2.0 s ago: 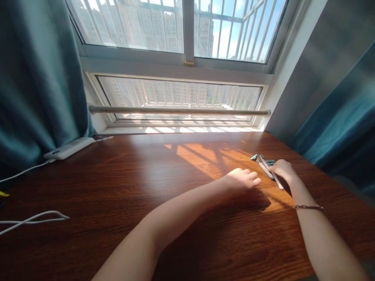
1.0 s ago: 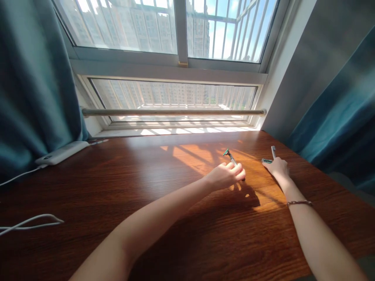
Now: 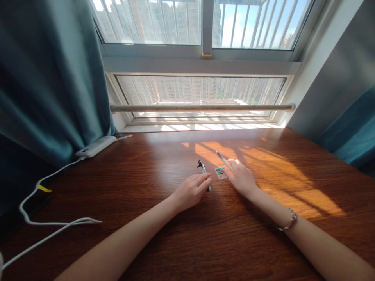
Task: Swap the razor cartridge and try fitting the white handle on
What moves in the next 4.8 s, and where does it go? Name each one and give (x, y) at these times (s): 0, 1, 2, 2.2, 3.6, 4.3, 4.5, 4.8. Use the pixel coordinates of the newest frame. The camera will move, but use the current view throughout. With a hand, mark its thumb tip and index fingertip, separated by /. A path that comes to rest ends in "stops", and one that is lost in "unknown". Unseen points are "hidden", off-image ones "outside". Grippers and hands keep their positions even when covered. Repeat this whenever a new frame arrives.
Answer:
black and grey razor handle: (205, 175) (204, 174) (204, 174) (204, 174) (210, 182) (205, 188) (204, 187) (202, 191)
white toothbrush: (227, 164) (215, 179) (217, 175) stops
black and green razor cartridge: (199, 163) (197, 160) (198, 160) (198, 161) (219, 166) (219, 175) stops
left hand: (203, 186)/(212, 181) (204, 185)/(213, 180) (204, 186)/(211, 183) (204, 186)/(212, 182) (207, 207)/(219, 200) (208, 176)/(212, 201) (206, 175)/(210, 200) (208, 178)/(208, 202)
right hand: (223, 169)/(227, 164) (217, 183)/(214, 178) (220, 185)/(216, 179) (219, 180)/(217, 174) (212, 183)/(212, 181) (215, 190)/(210, 171) (220, 185)/(216, 168) (222, 185)/(215, 169)

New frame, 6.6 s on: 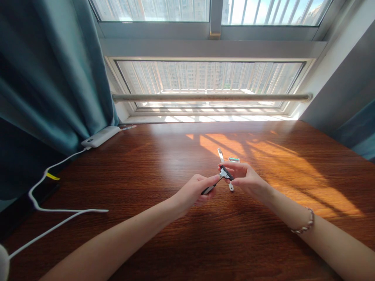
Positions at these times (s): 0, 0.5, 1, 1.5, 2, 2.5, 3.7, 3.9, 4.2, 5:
black and grey razor handle: (212, 187) (211, 187) (211, 187) (210, 183) (200, 177) (200, 177) (208, 173) (194, 178) (197, 184) (197, 189)
white toothbrush: (225, 169) (225, 169) (225, 169) (225, 169) (225, 169) (225, 169) (235, 154) (234, 169) (228, 173) (227, 176)
black and green razor cartridge: (227, 173) (227, 173) (228, 172) (230, 168) (215, 193) (216, 199) stops
left hand: (218, 175)/(207, 197) (219, 175)/(206, 198) (219, 175)/(206, 197) (214, 171)/(203, 195) (202, 161)/(201, 183) (202, 161)/(202, 182) (212, 174)/(210, 182) (200, 175)/(203, 182) (200, 178)/(207, 186) (202, 189)/(209, 195)
right hand: (230, 184)/(221, 166) (230, 184)/(221, 166) (231, 183)/(222, 165) (232, 178)/(224, 162) (222, 202)/(210, 188) (222, 209)/(211, 196) (236, 168)/(235, 168) (241, 180)/(237, 179) (238, 183)/(232, 178) (240, 184)/(236, 184)

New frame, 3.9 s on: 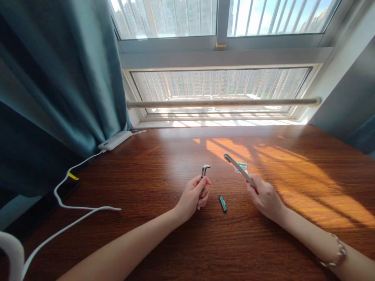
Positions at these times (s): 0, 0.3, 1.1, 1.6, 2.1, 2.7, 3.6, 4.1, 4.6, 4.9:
black and grey razor handle: (203, 180) (205, 187) (206, 191) (205, 192) (205, 192) (205, 192) (205, 185) (209, 195) (205, 195) (204, 191)
white toothbrush: (242, 172) (236, 176) (235, 179) (235, 179) (237, 185) (238, 178) (236, 174) (230, 180) stops
left hand: (208, 177)/(211, 185) (208, 181)/(215, 188) (211, 191)/(217, 197) (211, 192)/(217, 199) (211, 192)/(216, 200) (211, 192)/(216, 199) (209, 187)/(214, 190) (214, 189)/(214, 194) (210, 186)/(218, 188) (207, 182)/(210, 185)
right hand: (249, 183)/(245, 183) (245, 187)/(240, 182) (248, 188)/(244, 188) (250, 187)/(245, 187) (251, 191)/(245, 190) (250, 188)/(245, 188) (249, 185)/(245, 186) (246, 191)/(242, 189) stops

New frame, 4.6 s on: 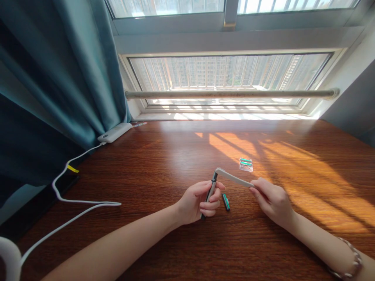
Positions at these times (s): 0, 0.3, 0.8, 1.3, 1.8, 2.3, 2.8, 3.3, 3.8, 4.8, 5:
left hand: (214, 185)/(222, 188) (211, 181)/(215, 184) (209, 180)/(213, 184) (210, 182)/(214, 186) (210, 185)/(217, 188) (209, 184)/(217, 190) (209, 185)/(217, 188) (209, 184)/(216, 186) (210, 187)/(218, 184) (212, 190)/(220, 186) (211, 191)/(220, 187)
right hand: (253, 190)/(249, 190) (253, 189)/(250, 189) (253, 187)/(251, 187) (251, 191)/(248, 190) (257, 188)/(250, 189) (256, 189)/(249, 191) (256, 189)/(249, 189) (254, 193)/(250, 195) (254, 196)/(250, 199) stops

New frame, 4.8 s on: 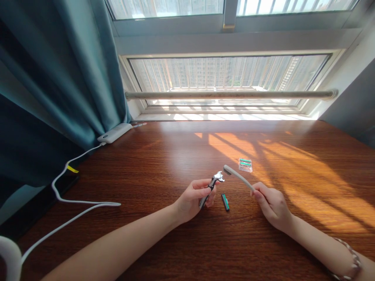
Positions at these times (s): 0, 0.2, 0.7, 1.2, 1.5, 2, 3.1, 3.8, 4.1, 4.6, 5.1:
black and grey razor handle: (209, 191) (209, 192) (205, 193) (204, 194) (203, 194) (202, 195) (200, 193) (201, 195) (202, 195) (207, 198) (207, 198)
white toothbrush: (243, 180) (240, 177) (240, 180) (237, 182) (236, 180) (234, 183) (236, 180) stops
left hand: (211, 191)/(219, 186) (210, 192)/(219, 187) (209, 183)/(218, 187) (208, 180)/(216, 188) (208, 179)/(216, 189) (210, 179)/(219, 189) (210, 181)/(215, 189) (208, 180)/(212, 186) (208, 181)/(210, 184) (214, 189)/(215, 184) (218, 195)/(214, 186)

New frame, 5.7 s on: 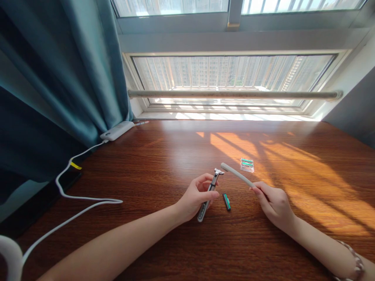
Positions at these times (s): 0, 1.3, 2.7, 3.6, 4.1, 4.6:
black and grey razor handle: (208, 196) (208, 193) (208, 194) (216, 192) (220, 185) (236, 182)
white toothbrush: (242, 177) (242, 177) (216, 191) (221, 204) (219, 203) (202, 198)
left hand: (220, 195)/(216, 186) (215, 189)/(222, 186) (211, 179)/(224, 183) (217, 189)/(226, 172) (210, 180)/(218, 168) (212, 180)/(214, 164)
right hand: (254, 191)/(250, 192) (258, 190)/(251, 188) (223, 203)/(219, 208) (211, 196)/(212, 195) (218, 186)/(218, 183) (232, 179)/(235, 180)

